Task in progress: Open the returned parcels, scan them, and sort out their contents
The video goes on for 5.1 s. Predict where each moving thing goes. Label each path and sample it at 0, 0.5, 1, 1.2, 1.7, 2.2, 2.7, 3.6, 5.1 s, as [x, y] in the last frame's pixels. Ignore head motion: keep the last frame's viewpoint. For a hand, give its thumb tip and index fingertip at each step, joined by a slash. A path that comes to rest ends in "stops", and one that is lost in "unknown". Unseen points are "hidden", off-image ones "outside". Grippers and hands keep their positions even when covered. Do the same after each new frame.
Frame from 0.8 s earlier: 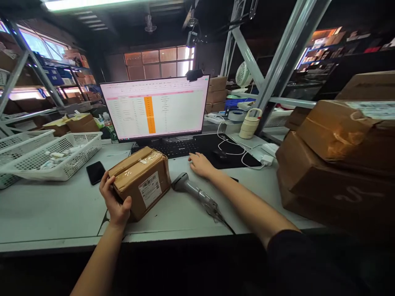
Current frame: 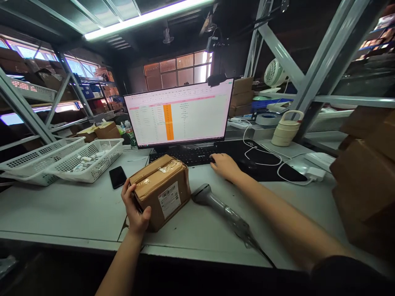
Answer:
small cardboard parcel with shipping label: [161, 191] [159, 192] [157, 195] [156, 201] [135, 209] [163, 204] [169, 224] [175, 225] [169, 229]
black utility knife: [251, 187] [247, 183] [195, 200] [196, 194] [187, 204] [186, 175] [191, 175] [213, 232] [228, 230]
left hand: [151, 205]/[135, 185] [154, 211]/[120, 186] [144, 217]/[126, 195] [126, 210]/[118, 189] [136, 181]/[132, 164] [143, 183]/[135, 169] [171, 203]/[167, 211] [195, 183]/[170, 198] [165, 209]/[199, 191]
right hand: [213, 163]/[211, 158] [255, 190]/[249, 185] [191, 201]/[189, 197] [191, 195]/[189, 188] [182, 189]/[178, 189] [174, 182]/[173, 174] [188, 172]/[179, 174] [214, 227]/[188, 218] [221, 224]/[198, 213]

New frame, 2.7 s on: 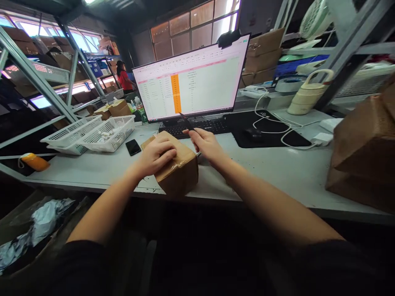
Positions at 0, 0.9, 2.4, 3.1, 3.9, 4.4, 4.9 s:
small cardboard parcel with shipping label: [173, 164] [177, 166] [174, 169] [172, 172] [166, 160] [168, 162] [171, 166]
black utility knife: [190, 132] [202, 164] [213, 165] [208, 171] [247, 156] [264, 165] [264, 165]
left hand: [174, 150]/[172, 158] [192, 136]/[174, 150] [171, 157]/[197, 146] [169, 170]/[185, 157] [167, 142]/[180, 121] [181, 139]/[178, 130] [143, 136]/[138, 133]
right hand: [189, 132]/[182, 134] [205, 166]/[187, 161] [211, 166]/[195, 160] [204, 170]/[188, 166] [239, 159]/[230, 151] [196, 151]/[192, 136] [176, 136]/[173, 137]

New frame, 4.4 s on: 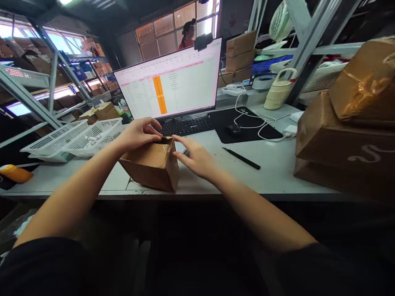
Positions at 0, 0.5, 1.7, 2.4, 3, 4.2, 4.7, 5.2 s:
small cardboard parcel with shipping label: [151, 163] [155, 166] [150, 176] [146, 171] [152, 166] [157, 165] [170, 170] [170, 164]
light blue box in a red-printed plastic bag: hidden hidden [135, 155] [135, 155] [135, 155] [135, 155] [135, 155] [158, 159]
left hand: [161, 139]/[160, 130] [123, 138]/[119, 136] [140, 187]/[158, 166] [129, 166]/[130, 159] [140, 168]/[136, 160] [140, 181]/[145, 167] [153, 188]/[150, 182] [154, 181]/[151, 176]
right hand: [177, 150]/[173, 136] [158, 137]/[155, 138] [162, 169]/[172, 166] [165, 159]/[160, 153] [145, 182]/[141, 164] [162, 198]/[154, 191] [186, 132]/[173, 121] [174, 162]/[184, 158]

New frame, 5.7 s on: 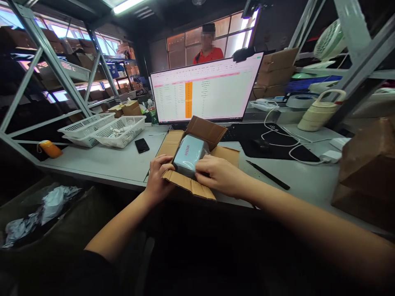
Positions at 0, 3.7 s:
left hand: [179, 177]/[175, 170] [104, 175]/[98, 158]

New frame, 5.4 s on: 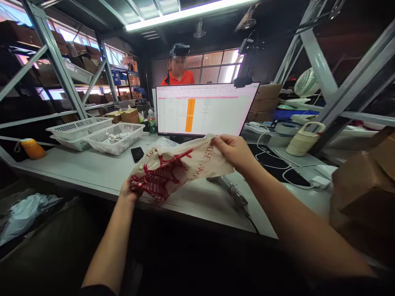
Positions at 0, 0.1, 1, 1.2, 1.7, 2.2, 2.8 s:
light blue box in a red-printed plastic bag: [176, 169] [172, 165] [178, 182] [174, 182] [175, 186] [164, 196] [162, 192]
right hand: [209, 138]/[211, 147] [206, 145]/[208, 153] [217, 179]/[212, 168] [216, 188]/[204, 184] [201, 212]/[198, 213] [195, 185]/[193, 185] [156, 228]/[154, 222]

